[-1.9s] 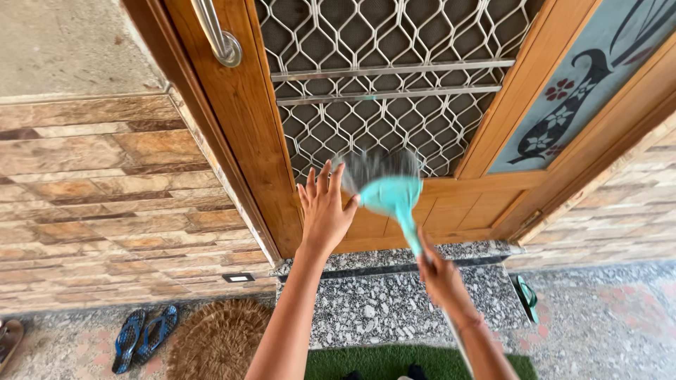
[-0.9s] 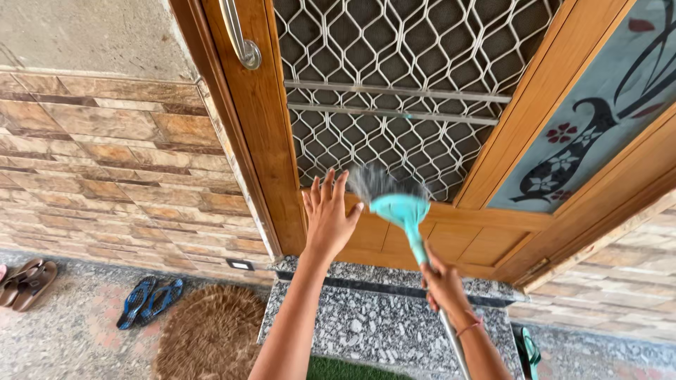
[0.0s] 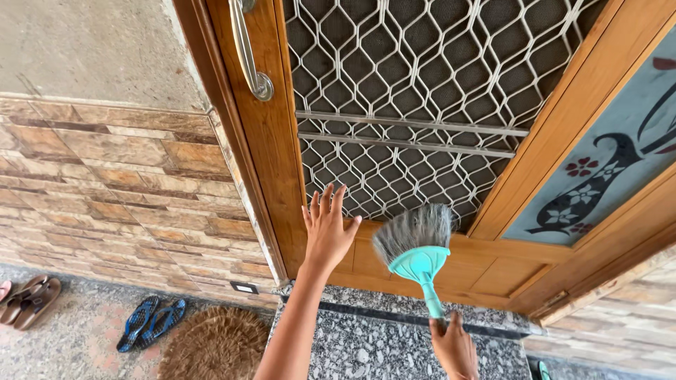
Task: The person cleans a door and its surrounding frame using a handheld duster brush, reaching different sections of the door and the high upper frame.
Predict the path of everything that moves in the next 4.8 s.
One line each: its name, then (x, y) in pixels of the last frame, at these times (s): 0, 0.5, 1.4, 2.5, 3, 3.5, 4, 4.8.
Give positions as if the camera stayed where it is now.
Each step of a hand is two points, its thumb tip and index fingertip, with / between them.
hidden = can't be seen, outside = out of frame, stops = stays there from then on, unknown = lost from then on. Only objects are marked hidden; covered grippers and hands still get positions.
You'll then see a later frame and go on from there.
teal duster brush with grey bristles: (420, 264) (366, 221) (410, 213) (485, 238) (303, 225) (467, 229) (391, 229) (441, 248)
left hand: (359, 217)/(343, 186) (345, 224)/(327, 194) (330, 235)/(308, 204) (334, 233)/(314, 207) (322, 237)/(303, 208) (337, 234)/(316, 202) (276, 166)/(276, 124) (272, 172)/(286, 133)
right hand: (435, 322)/(455, 318) (369, 261)/(370, 267) (411, 258)/(407, 267) (487, 276)/(471, 275) (311, 265)/(306, 272) (477, 267)/(468, 274) (391, 267)/(385, 278) (448, 292)/(441, 295)

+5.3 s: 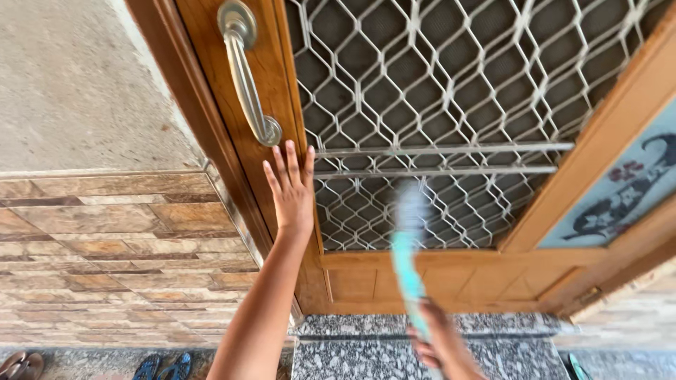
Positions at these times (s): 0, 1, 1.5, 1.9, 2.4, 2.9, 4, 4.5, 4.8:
teal duster brush with grey bristles: (404, 253) (405, 247) (400, 246) (550, 240) (632, 134) (329, 103) (285, 92) (659, 142) (648, 121)
left hand: (296, 191)/(309, 147) (302, 204)/(318, 159) (305, 190)/(323, 154) (303, 199)/(319, 156) (282, 124)/(306, 52) (286, 117)/(275, 22) (280, 105)/(274, 44) (279, 118)/(274, 27) (270, 112)/(267, 25)
right hand: (423, 306)/(418, 312) (424, 300)/(416, 313) (431, 298)/(423, 297) (566, 300)/(554, 295) (646, 228)/(665, 192) (386, 184)/(365, 193) (338, 179)/(321, 148) outside/(650, 216) (668, 198)/(637, 178)

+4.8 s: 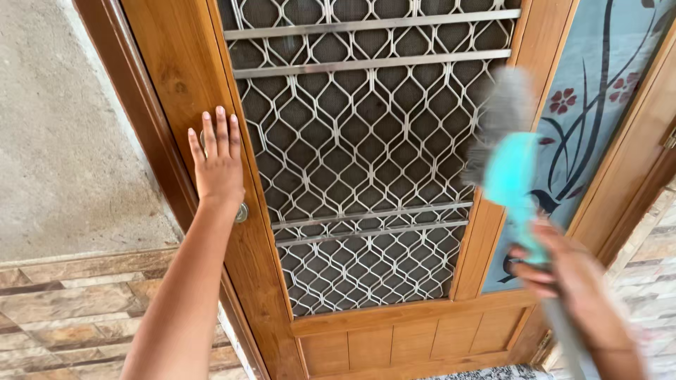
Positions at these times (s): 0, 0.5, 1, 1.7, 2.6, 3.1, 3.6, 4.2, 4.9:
teal duster brush with grey bristles: (511, 172) (268, 214) (527, 203) (282, 231) (333, 208) (370, 163) (552, 161) (260, 170) outside
left hand: (233, 182)/(230, 116) (231, 186)/(242, 124) (239, 185)/(245, 124) (226, 177)/(250, 131) (225, 178)/(239, 133) (220, 200)/(224, 137) (214, 199)/(220, 137) (212, 190)/(227, 149) (233, 119)/(214, 56)
right hand: (536, 225)/(518, 214) (302, 262)/(293, 255) (548, 244)/(535, 242) (321, 276)/(317, 280) (363, 261)/(359, 268) (403, 211)/(398, 231) (576, 219)/(561, 222) (311, 231)/(305, 241) (532, 72)/(540, 24)

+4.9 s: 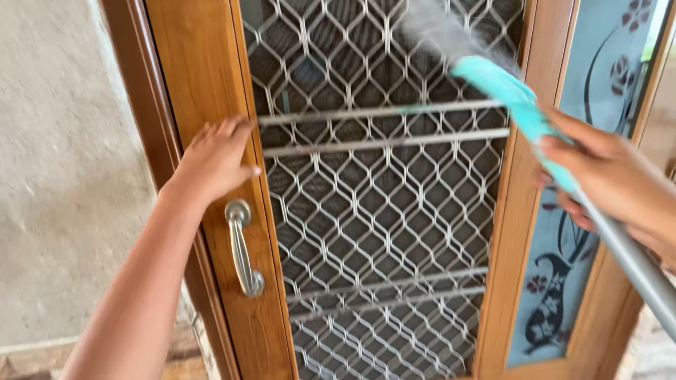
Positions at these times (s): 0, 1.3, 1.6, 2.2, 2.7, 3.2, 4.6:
teal duster brush with grey bristles: (494, 82) outside outside outside (475, 22) outside outside
left hand: (258, 174)/(250, 119) (244, 124)/(218, 35) (239, 120)/(213, 34) (230, 115)/(197, 22) (213, 90)/(195, 23) (233, 133)/(203, 39) outside
right hand: (539, 150)/(540, 113) outside outside outside (540, 21)/(515, 10) outside outside

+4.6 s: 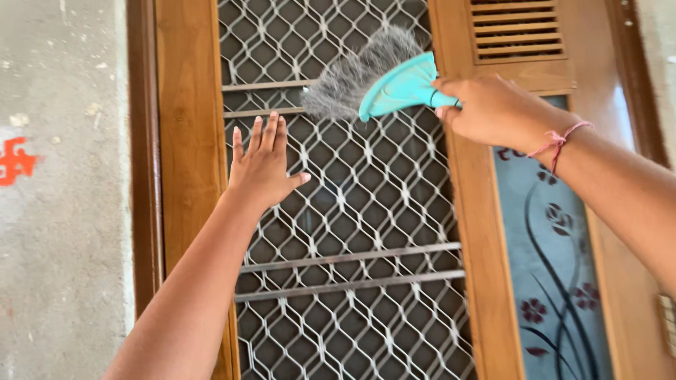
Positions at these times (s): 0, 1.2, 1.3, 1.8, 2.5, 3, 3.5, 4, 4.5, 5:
teal duster brush with grey bristles: (401, 90) outside outside outside (452, 37) (440, 120) (467, 194) outside outside outside
left hand: (306, 176)/(278, 118) (248, 30)/outside (249, 29)/outside (238, 20)/outside (227, 63)/(209, 34) (305, 144)/(296, 118) (361, 247)/(353, 218) (352, 363)/(343, 326) outside outside
right hand: (439, 109)/(432, 83) (391, 24)/(379, 9) (387, 16)/(374, 0) outside (506, 38)/(484, 23) (495, 136)/(480, 123) (517, 211)/(502, 192) outside outside outside

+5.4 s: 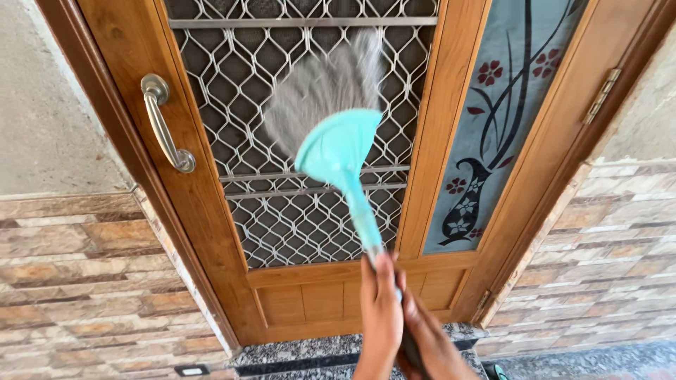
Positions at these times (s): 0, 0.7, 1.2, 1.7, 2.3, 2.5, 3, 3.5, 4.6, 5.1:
teal duster brush with grey bristles: (339, 148) (364, 210) (358, 287) (373, 180) (350, 307) (356, 246) (372, 198) (354, 278) (396, 247) (264, 252)
left hand: (378, 263)/(393, 263) (399, 282)/(396, 289) (381, 323)/(380, 333) (412, 261)/(396, 267) (376, 337)/(367, 316) (387, 291)/(375, 268) (401, 258)/(389, 229) (381, 322)/(368, 299) (422, 302)/(411, 273) (298, 301)/(285, 275)
right hand: (410, 303)/(393, 292) (417, 315)/(408, 346) (398, 343)/(390, 365) (424, 299)/(428, 340) (383, 359)/(379, 368) (393, 331)/(393, 355) (410, 296)/(405, 326) (390, 336)/(386, 357) (429, 338)/(423, 364) (305, 335)/(305, 367)

